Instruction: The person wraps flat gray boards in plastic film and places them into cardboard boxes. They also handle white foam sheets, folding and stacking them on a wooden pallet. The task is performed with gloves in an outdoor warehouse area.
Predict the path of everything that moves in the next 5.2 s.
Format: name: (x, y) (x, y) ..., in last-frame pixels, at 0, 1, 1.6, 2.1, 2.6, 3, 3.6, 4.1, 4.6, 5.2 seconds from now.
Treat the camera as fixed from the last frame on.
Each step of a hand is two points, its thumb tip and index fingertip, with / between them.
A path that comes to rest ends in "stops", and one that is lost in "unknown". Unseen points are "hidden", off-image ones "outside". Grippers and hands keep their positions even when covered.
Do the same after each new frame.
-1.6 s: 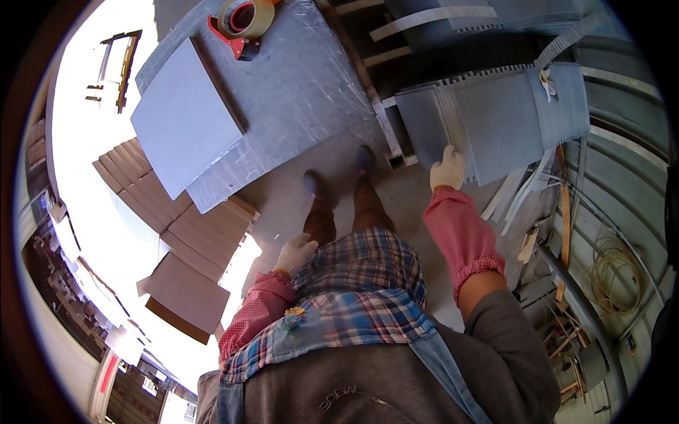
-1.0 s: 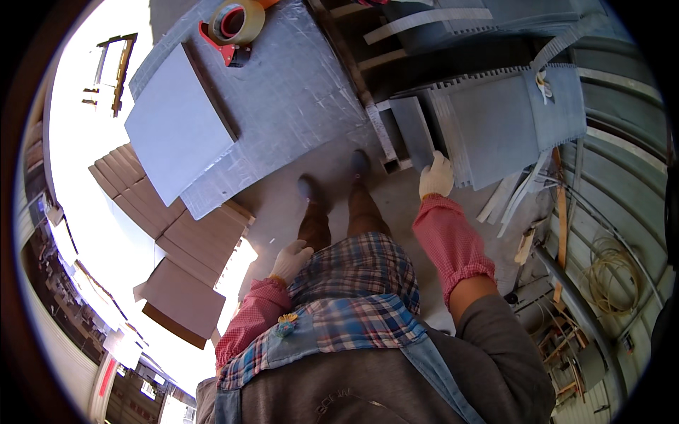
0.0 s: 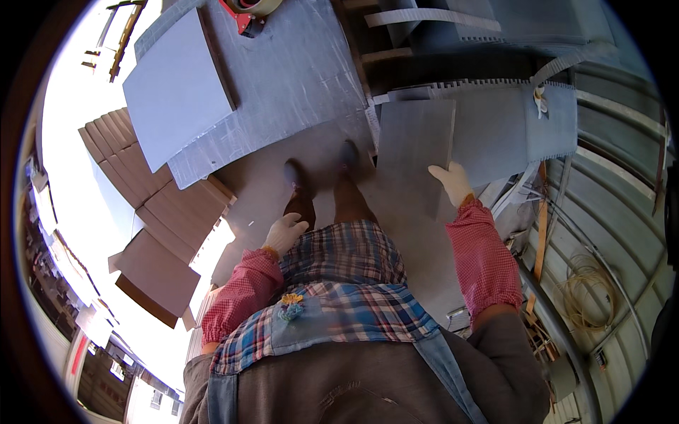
flat gray board: (415, 155) (394, 236) (273, 160) (230, 169) (219, 186) (209, 196) (134, 189) (104, 155) (75, 128) (57, 113)
left hand: (305, 223)/(299, 216) (315, 203)/(338, 192) (200, 234)/(230, 188) (177, 226)/(202, 204) (170, 258)/(200, 229) (173, 256)/(199, 230) (107, 245)/(124, 222) (82, 197)/(99, 176) (63, 160)/(79, 146) (49, 137)/(64, 130)
right hand: (432, 168)/(435, 167) (458, 289)/(453, 262) (374, 129)/(368, 127) (288, 105)/(293, 115) (266, 113)/(273, 118) (241, 123)/(252, 118) (156, 141)/(171, 136) (120, 108)/(139, 104) (90, 85)/(102, 87) (87, 72)/(94, 79)

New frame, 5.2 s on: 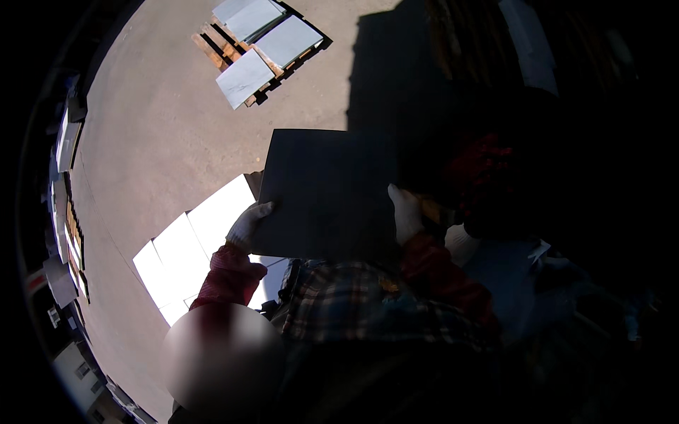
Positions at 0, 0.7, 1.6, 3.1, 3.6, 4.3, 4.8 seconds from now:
flat gray board: (325, 193) (315, 74) (283, 19) (291, 38) stops
left hand: (272, 203)/(286, 201) (296, 100)/(303, 101) (287, 30)/(288, 31) (274, 62)/(268, 72) (279, 83)/(274, 87) (380, 95)/(376, 93) (425, 202)/(423, 196)
right hand: (395, 185)/(384, 192) (388, 116)/(385, 123) (360, 92)/(362, 98) (323, 77)/(324, 90) (318, 81)/(317, 89) (335, 198)/(335, 196) (314, 243)/(315, 244)

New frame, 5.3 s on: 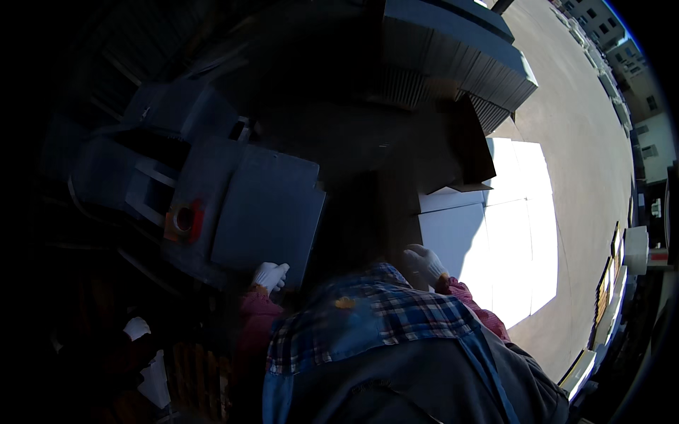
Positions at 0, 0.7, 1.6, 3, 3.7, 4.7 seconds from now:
clear plastic film: hidden (429, 135) (461, 129) (413, 199) (371, 127) (257, 148)
left hand: (287, 265)/(284, 278) (299, 249)/(286, 256) (473, 123)/(457, 129) (435, 133)/(436, 137) (378, 134)/(361, 184) (276, 152)/(276, 165)
right hand: (407, 253)/(407, 246) (435, 152)/(447, 142) (459, 137)/(462, 136) (358, 198)/(363, 206) (335, 120)/(346, 128) (237, 163)/(240, 170)

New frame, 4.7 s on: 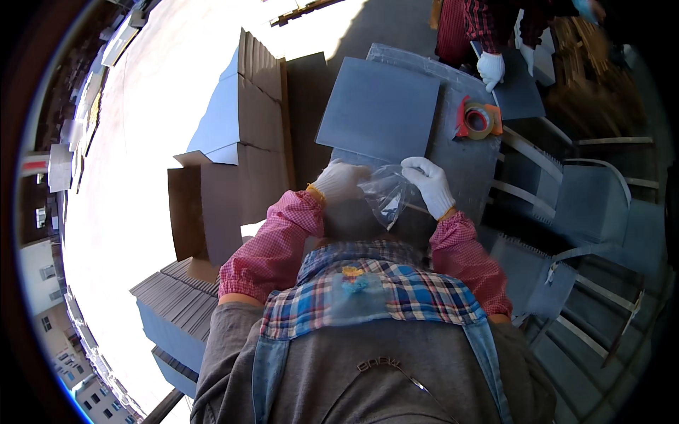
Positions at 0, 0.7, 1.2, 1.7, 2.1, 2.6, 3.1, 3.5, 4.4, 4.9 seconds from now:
clear plastic film: (386, 194) (376, 143) (386, 111) (383, 109) (381, 100) (390, 98) (383, 107) stops
left hand: (362, 188)/(364, 176) (344, 100)/(338, 101) (353, 72)/(346, 71) (399, 120)/(396, 96) (394, 121)/(391, 99) (394, 119)/(391, 96) (393, 115)/(389, 92) (400, 164)/(387, 131) (409, 167)/(393, 135) (404, 169)/(391, 132)
right hand: (405, 172)/(402, 167) (428, 122)/(429, 120) (430, 94)/(433, 95) (431, 93)/(438, 91) (387, 99)/(392, 85) (403, 108)/(416, 93) (408, 143)/(424, 125) (408, 149)/(422, 124) (414, 153)/(425, 125) (424, 168)/(429, 149)

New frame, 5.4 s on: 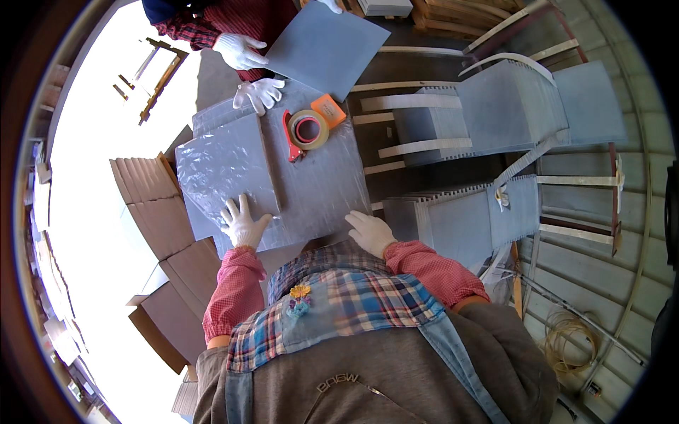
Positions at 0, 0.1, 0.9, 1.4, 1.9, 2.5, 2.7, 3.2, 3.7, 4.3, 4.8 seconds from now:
left hand: (268, 219)/(241, 195) (268, 219)/(240, 196) (269, 215)/(242, 193) (271, 215)/(244, 194) (235, 215)/(211, 209) (219, 231)/(193, 225) (219, 233)/(192, 225) (221, 233)/(193, 225) (219, 233)/(192, 225) (219, 233)/(195, 229) (226, 245)/(212, 246)
right hand: (352, 231)/(348, 217) (361, 232)/(358, 218) (364, 222)/(362, 207) (291, 219)/(273, 200) (299, 221)/(276, 203) (300, 223)/(276, 203) (301, 223)/(276, 203) (301, 223)/(276, 203) (299, 222)/(277, 203) (301, 230)/(284, 212) (315, 241)/(308, 226)

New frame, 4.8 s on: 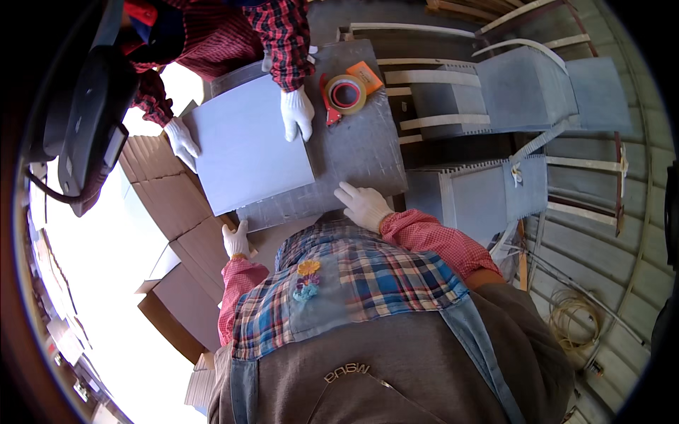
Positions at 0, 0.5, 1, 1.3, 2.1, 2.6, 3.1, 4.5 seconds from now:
flat gray board: (480, 201) (480, 201) (480, 201) (475, 204) (469, 203) (489, 205) (498, 194) (392, 155)
red tape dispenser with tape roll: (342, 96) (342, 96) (342, 96) (342, 96) (342, 96) (342, 96) (342, 96) (331, 69)
left hand: (246, 218)/(228, 221) (256, 227)/(257, 237) (298, 233)/(294, 239) (314, 232)/(306, 234) (323, 244)/(311, 244) (334, 241)/(324, 239) (347, 229)/(338, 227) (349, 90)/(334, 76)
right hand: (349, 209)/(342, 194) (362, 213)/(358, 198) (423, 216)/(425, 208) (446, 236)/(449, 231) (469, 233)/(461, 236) (491, 231)/(480, 229) (515, 217)/(507, 212) (425, 192)/(418, 184)

